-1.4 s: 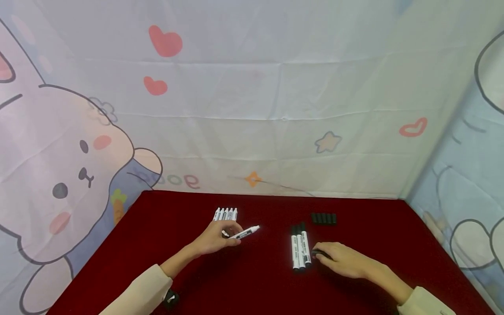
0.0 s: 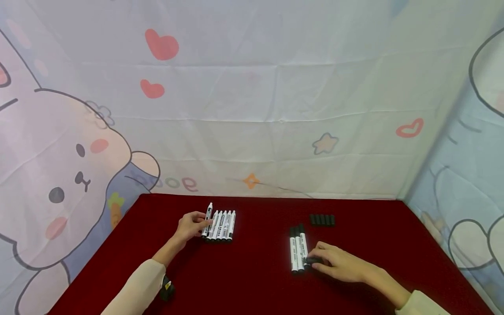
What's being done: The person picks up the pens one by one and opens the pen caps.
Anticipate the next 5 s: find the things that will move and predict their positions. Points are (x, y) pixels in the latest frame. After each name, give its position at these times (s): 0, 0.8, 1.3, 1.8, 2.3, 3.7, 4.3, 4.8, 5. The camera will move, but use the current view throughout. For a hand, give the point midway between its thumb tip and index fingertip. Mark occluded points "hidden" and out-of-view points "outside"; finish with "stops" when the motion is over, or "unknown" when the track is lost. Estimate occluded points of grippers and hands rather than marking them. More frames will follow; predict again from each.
white marker pen: (294, 254) (294, 254) (294, 254) (294, 254) (294, 254) (294, 254) (294, 253) (291, 253) (282, 254)
black pen cap: (312, 260) (312, 260) (313, 261) (318, 254) (324, 244) (339, 217) stops
left hand: (210, 215) (211, 220) (212, 220) (213, 212) (235, 218) (287, 243) (291, 243) (288, 245) (281, 246)
right hand: (304, 256) (304, 257) (305, 257) (308, 250) (316, 241) (330, 214) (332, 214) (337, 213) (338, 215)

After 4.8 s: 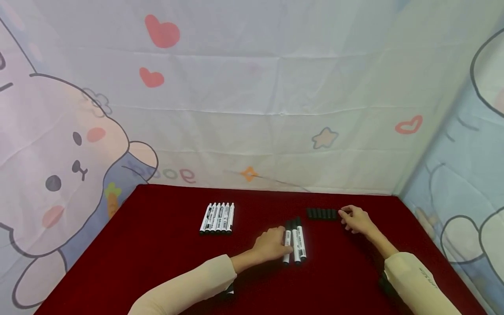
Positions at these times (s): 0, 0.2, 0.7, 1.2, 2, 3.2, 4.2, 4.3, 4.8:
white marker pen: (287, 246) (279, 247) (264, 247) (261, 239) (275, 243) (275, 243) (258, 231) (266, 233) (265, 238)
black pen cap: (288, 225) (287, 228) (281, 239) (280, 235) (298, 249) (296, 248) (323, 234) (316, 235) (310, 239)
left hand: (285, 237) (277, 238) (260, 244) (258, 235) (273, 237) (278, 241) (257, 229) (263, 230) (264, 236)
right hand: (333, 207) (335, 209) (329, 217) (315, 220) (292, 241) (287, 246) (312, 236) (309, 236) (301, 237)

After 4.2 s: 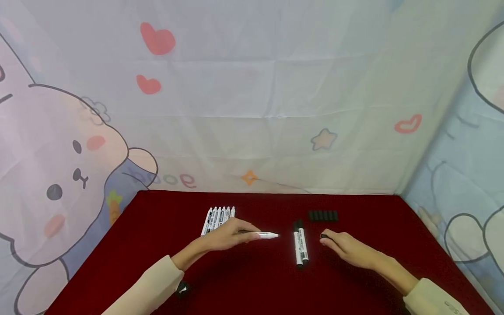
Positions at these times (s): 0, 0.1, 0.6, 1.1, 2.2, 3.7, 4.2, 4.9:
white marker pen: (259, 234) (267, 237) (266, 241) (251, 244) (211, 222) (202, 221) (203, 222) hidden
black pen cap: (324, 236) (318, 237) (311, 241) (310, 249) (309, 252) (307, 254) (310, 254) (318, 245)
left hand: (258, 232) (264, 233) (265, 239) (253, 239) (216, 213) (207, 213) (208, 209) (231, 210)
right hand: (313, 238) (311, 238) (303, 239) (301, 247) (300, 251) (300, 252) (302, 252) (309, 240)

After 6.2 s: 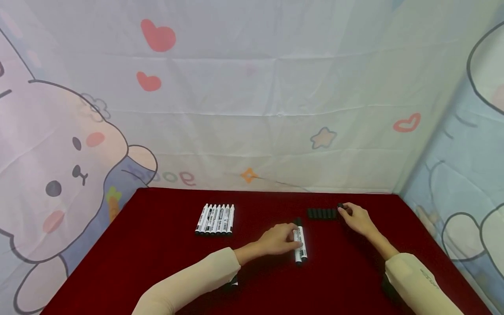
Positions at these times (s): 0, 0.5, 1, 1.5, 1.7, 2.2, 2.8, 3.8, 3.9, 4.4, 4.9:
white marker pen: (297, 248) (299, 247) (289, 247) (273, 250) (268, 251) (267, 240) (277, 238) (274, 243) (274, 243) (273, 245) hidden
black pen cap: (295, 223) (297, 224) (292, 226) (285, 234) (284, 239) (285, 250) (298, 245) (293, 246) (294, 246) (292, 246) (317, 237)
left hand: (295, 232) (296, 233) (290, 235) (273, 242) (268, 244) (266, 234) (275, 232) (277, 242) stops
right hand: (332, 205) (335, 207) (334, 210) (333, 212) (329, 214) (308, 221) (289, 238) (287, 246) (287, 246) (287, 246) (304, 237)

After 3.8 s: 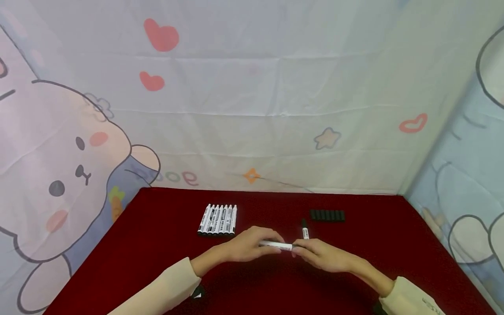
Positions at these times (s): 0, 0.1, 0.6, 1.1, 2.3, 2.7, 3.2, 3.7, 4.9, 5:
white marker pen: (276, 245) (277, 245) (276, 247) hidden (246, 240) (232, 238) (219, 227) (211, 219) (199, 217) (199, 218)
black pen cap: (296, 249) (296, 249) (295, 249) (320, 239) (307, 250) (307, 252) stops
right hand: (290, 248) (290, 248) (289, 248) (307, 239) (300, 246) (300, 248) (300, 251) stops

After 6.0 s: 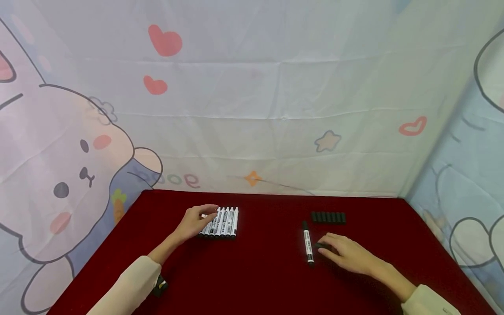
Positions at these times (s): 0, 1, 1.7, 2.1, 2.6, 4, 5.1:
white marker pen with black cap: (308, 243) (308, 243) (308, 243) (308, 243) (308, 243) (289, 251) (271, 241)
black pen cap: (320, 246) (344, 217) (353, 211) (349, 215) stops
left hand: (218, 207) (257, 226) (266, 232) (277, 235) (294, 233) (287, 244) (266, 235)
right hand: (312, 242) (337, 215) (344, 208) (342, 211) (343, 212) (345, 212) (296, 226)

